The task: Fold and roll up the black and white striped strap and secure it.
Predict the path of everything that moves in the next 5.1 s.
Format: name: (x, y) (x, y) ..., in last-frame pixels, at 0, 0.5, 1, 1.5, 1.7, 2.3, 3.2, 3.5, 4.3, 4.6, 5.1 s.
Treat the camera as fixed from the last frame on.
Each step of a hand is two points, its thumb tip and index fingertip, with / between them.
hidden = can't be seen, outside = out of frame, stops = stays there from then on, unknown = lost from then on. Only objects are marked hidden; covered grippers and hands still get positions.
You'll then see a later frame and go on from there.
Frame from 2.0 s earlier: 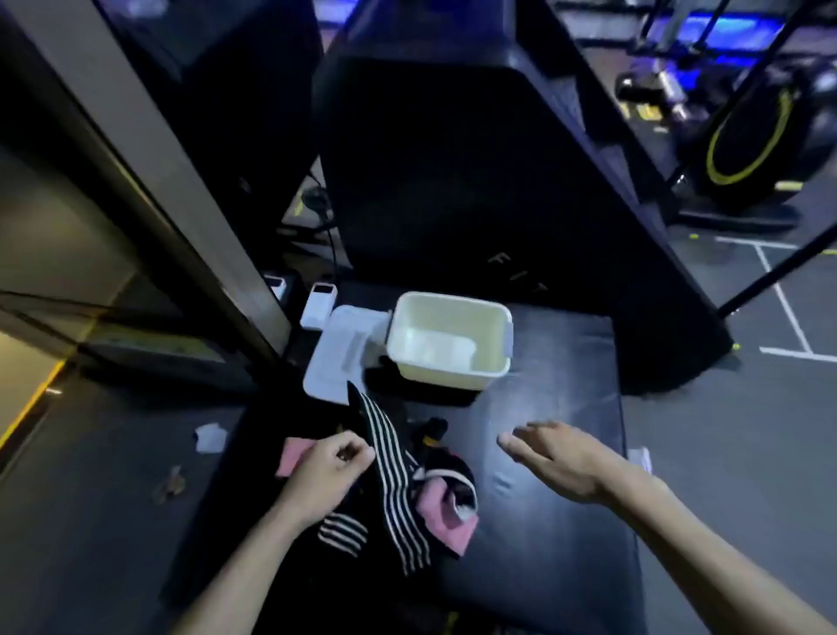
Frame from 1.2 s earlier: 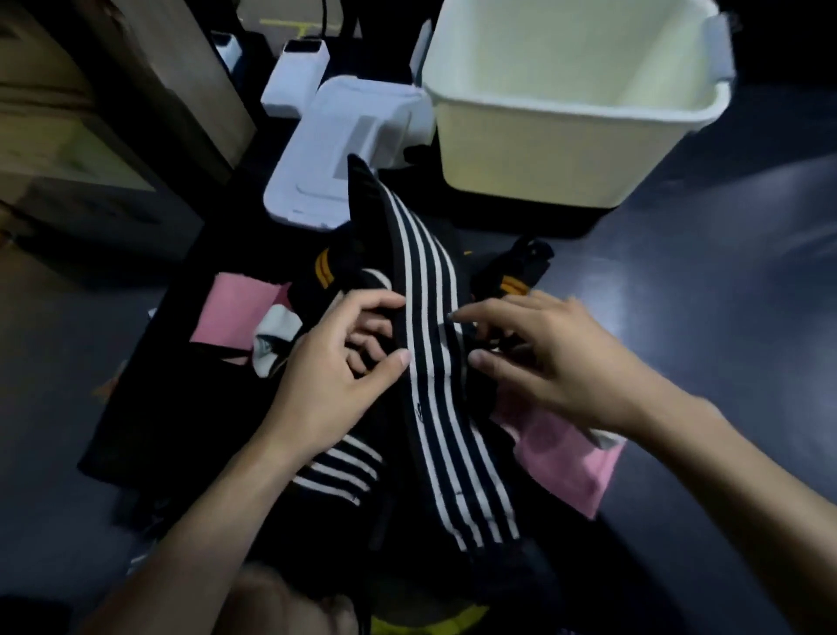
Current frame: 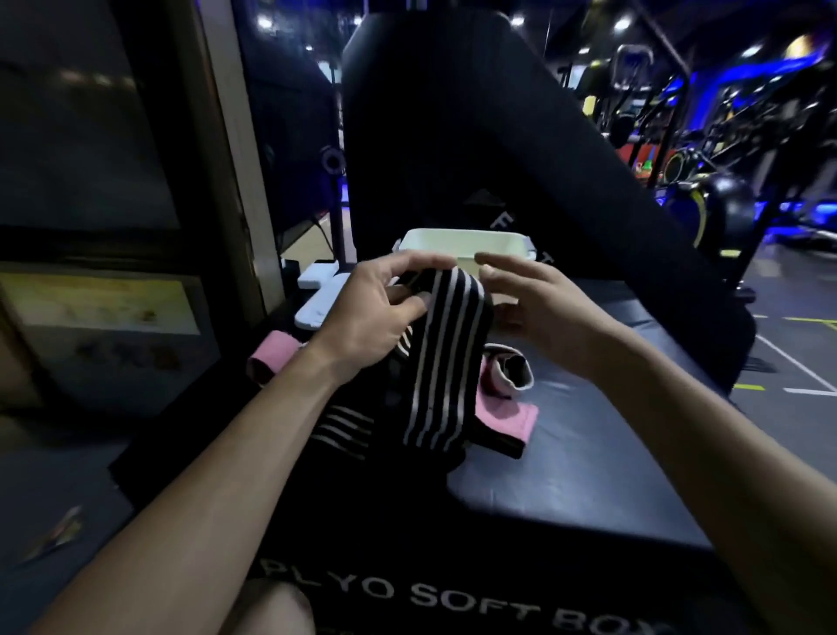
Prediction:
black and white striped strap: (449, 327) (652, 365) (634, 403) (590, 391) (594, 395) (591, 398) (622, 461) stops
black and white striped strap: (343, 426) (343, 426) (343, 426) (343, 426) (343, 426) (343, 426) (383, 330) (401, 295) (474, 317) (543, 301) (595, 345)
left hand: (428, 298)/(450, 267) (605, 334)/(593, 309) (614, 423)/(620, 415) (588, 405)/(587, 380) (592, 414)/(597, 411) (597, 426)/(596, 416) (410, 380)/(408, 362) (414, 358)/(408, 355) (423, 334)/(422, 344) (500, 341)/(518, 341) (575, 374)/(593, 375)
right hand: (479, 274)/(465, 263) (639, 288)/(641, 224) (658, 329)/(660, 282) (608, 362)/(590, 348) (604, 358)/(596, 336) (577, 381)/(568, 357) (424, 354)/(413, 348) (471, 250)/(468, 251) (638, 271)/(630, 268) (689, 284)/(694, 268) (657, 287)/(648, 266)

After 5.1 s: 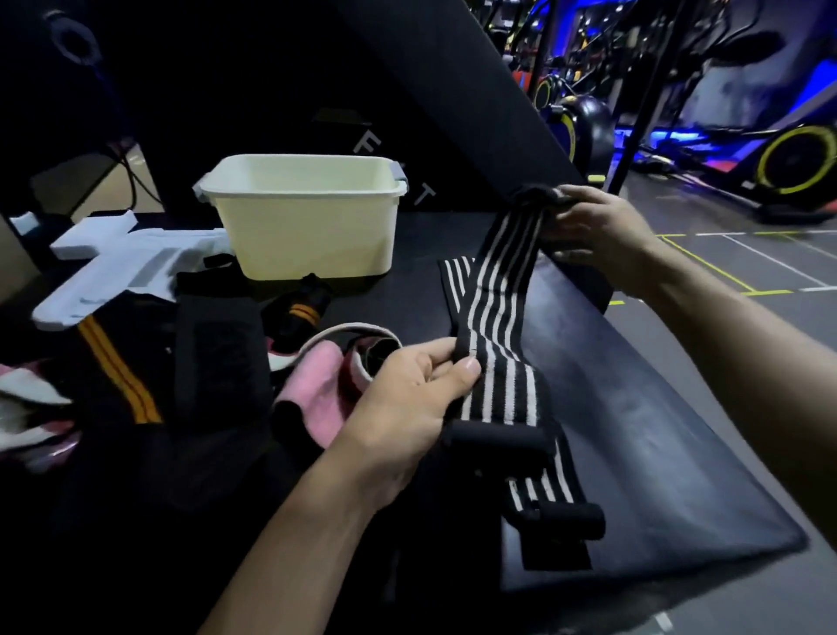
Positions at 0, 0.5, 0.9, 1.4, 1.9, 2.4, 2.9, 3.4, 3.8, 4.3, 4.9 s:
black and white striped strap: (543, 478) (543, 478) (543, 478) (543, 478) (543, 478) (543, 478) (549, 511) (563, 534) (559, 556) (548, 557) hidden
black and white striped strap: (497, 321) (488, 346) (488, 348) (495, 347) (494, 328) (508, 344) (507, 354) (522, 377) (522, 380) (522, 378) (530, 389)
left hand: (472, 366)/(496, 365) (486, 378)/(499, 383) (496, 395)/(486, 410) (495, 397)/(489, 388) (495, 413)/(520, 405) (532, 435)/(530, 446) (518, 461)/(526, 436) (541, 495)/(561, 470) (550, 532)/(568, 523) (544, 528)/(563, 521) (556, 519)/(587, 469)
right hand: (563, 220)/(550, 192) (456, 258)/(457, 258) (456, 279)/(475, 250) (480, 318)/(515, 322) (497, 315)/(522, 313) (549, 464)/(559, 476) (556, 524)/(569, 506) (565, 545)/(586, 544) (563, 574)/(576, 569) (558, 568)/(548, 567) (587, 538)/(613, 507)

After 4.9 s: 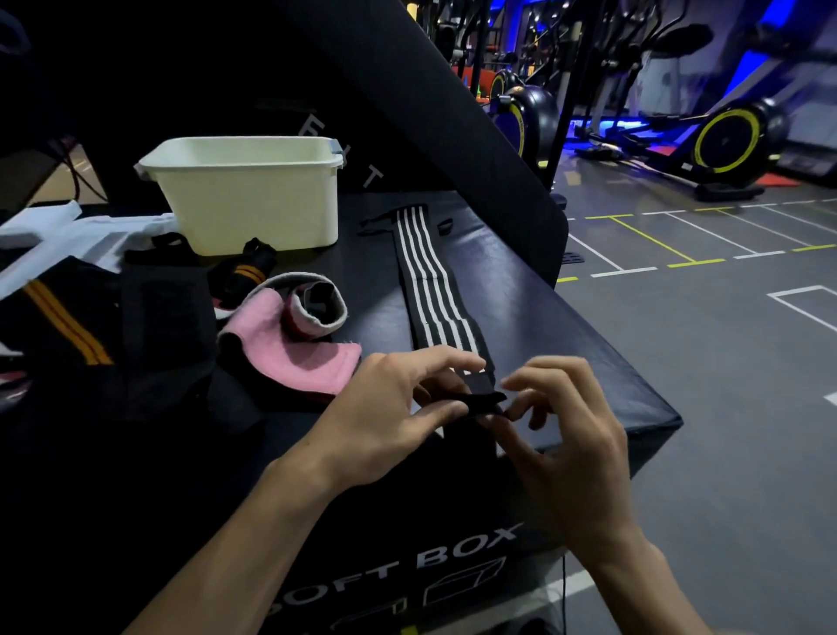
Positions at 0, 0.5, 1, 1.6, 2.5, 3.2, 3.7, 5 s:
left hand: (463, 405)/(484, 361) (474, 422)/(480, 371) (456, 408)/(460, 386) (455, 450)/(466, 437) (461, 451)/(465, 441) (462, 450)/(456, 444) (467, 423)/(439, 437) (459, 429)/(431, 422)
right hand: (487, 416)/(506, 388) (479, 422)/(497, 410) (479, 431)/(484, 410) (478, 459)/(488, 450) (471, 449)/(498, 464) (474, 462)/(481, 457) (467, 420)/(487, 435) (474, 430)/(486, 436)

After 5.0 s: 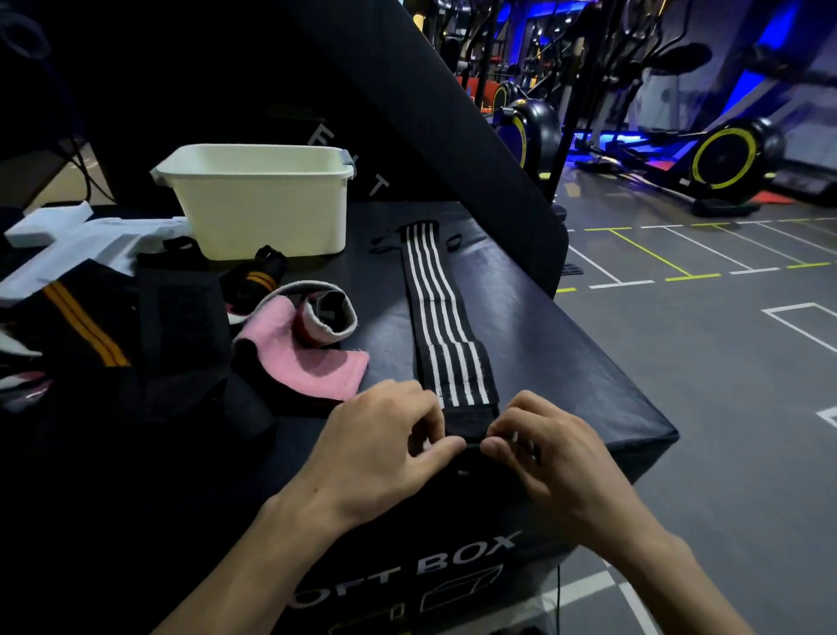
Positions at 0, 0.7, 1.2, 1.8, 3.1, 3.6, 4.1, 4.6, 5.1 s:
black and white striped strap: (442, 325) (447, 326) (446, 322) (447, 322) (451, 344) (450, 346) (451, 343) stops
left hand: (465, 437)/(438, 431) (464, 407)/(477, 384) (475, 420)/(475, 381) (471, 408)/(476, 380) (442, 301)/(433, 282) (448, 302)/(452, 291) (462, 312)/(455, 301) (459, 315)/(455, 294) (442, 302)/(446, 286)
right hand: (480, 439)/(490, 445) (469, 420)/(497, 438) (469, 425)/(490, 417) (471, 442)/(471, 426) (484, 431)/(485, 443) (470, 424)/(470, 418) (471, 445)/(473, 431) (467, 440)/(467, 418) (470, 420)/(459, 409)

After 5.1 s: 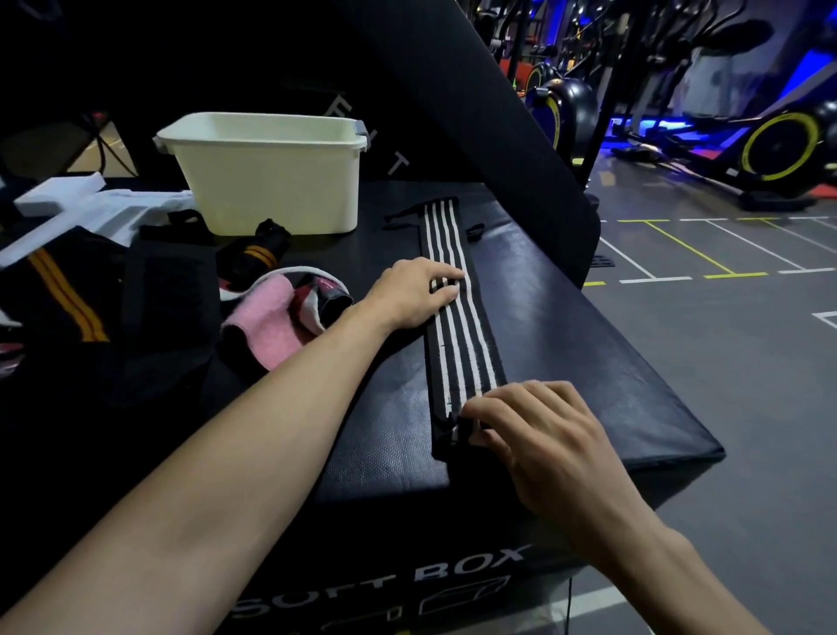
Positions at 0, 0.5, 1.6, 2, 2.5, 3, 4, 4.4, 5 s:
left hand: (457, 287)/(463, 271) (463, 292)/(471, 291) (477, 310)/(476, 295) (474, 302)/(475, 288) (466, 304)/(474, 295) (465, 301)/(476, 298) (476, 309)/(474, 292) (480, 323)/(470, 301) (475, 306)/(474, 294)
right hand: (479, 422)/(467, 409) (468, 445)/(464, 406) (453, 377)/(461, 390) (445, 409)/(459, 400) (456, 403)/(451, 377) (459, 381)/(460, 387) (458, 390)/(456, 360) (455, 387)/(460, 371) (454, 332)/(450, 339)

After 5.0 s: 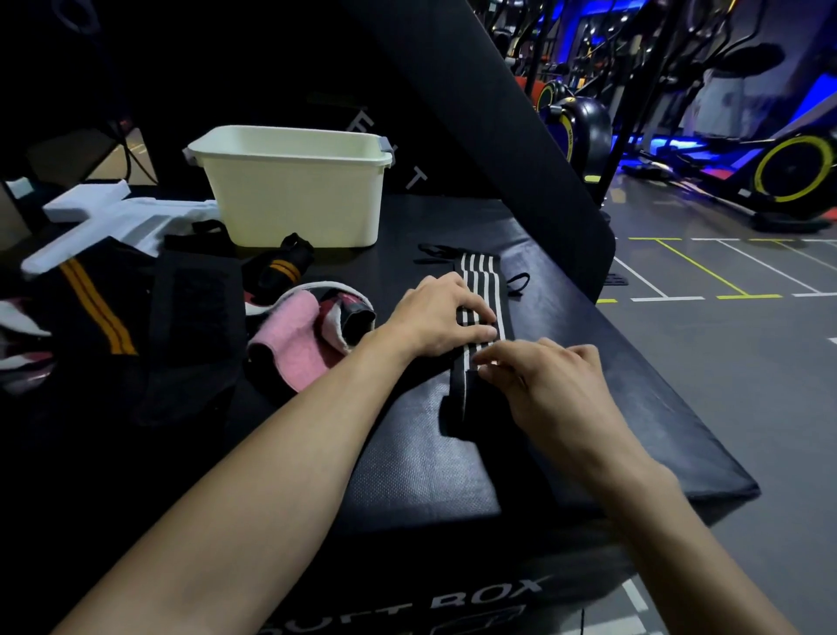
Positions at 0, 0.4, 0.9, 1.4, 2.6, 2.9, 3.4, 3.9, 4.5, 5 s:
black and white striped strap: (481, 347) (482, 349) (485, 360) (487, 368) (490, 361) (493, 382) (489, 378) (494, 366) (495, 364) (497, 351)
left hand: (499, 327)/(497, 315) (499, 327)/(497, 314) (503, 342)/(484, 328) (503, 343)/(481, 333) (500, 344)/(486, 334) (503, 357)/(485, 346) (502, 352)/(485, 346) (494, 344)/(484, 341) (486, 352)/(482, 346) (487, 342)/(480, 343)
right hand: (482, 356)/(476, 362) (473, 393)/(488, 383) (478, 431)/(481, 389) (480, 391)/(479, 387) (475, 421)/(481, 366) (467, 421)/(476, 379) (481, 354)/(476, 351) (472, 414)/(492, 365) (485, 374)/(506, 355) (514, 323)/(516, 322)

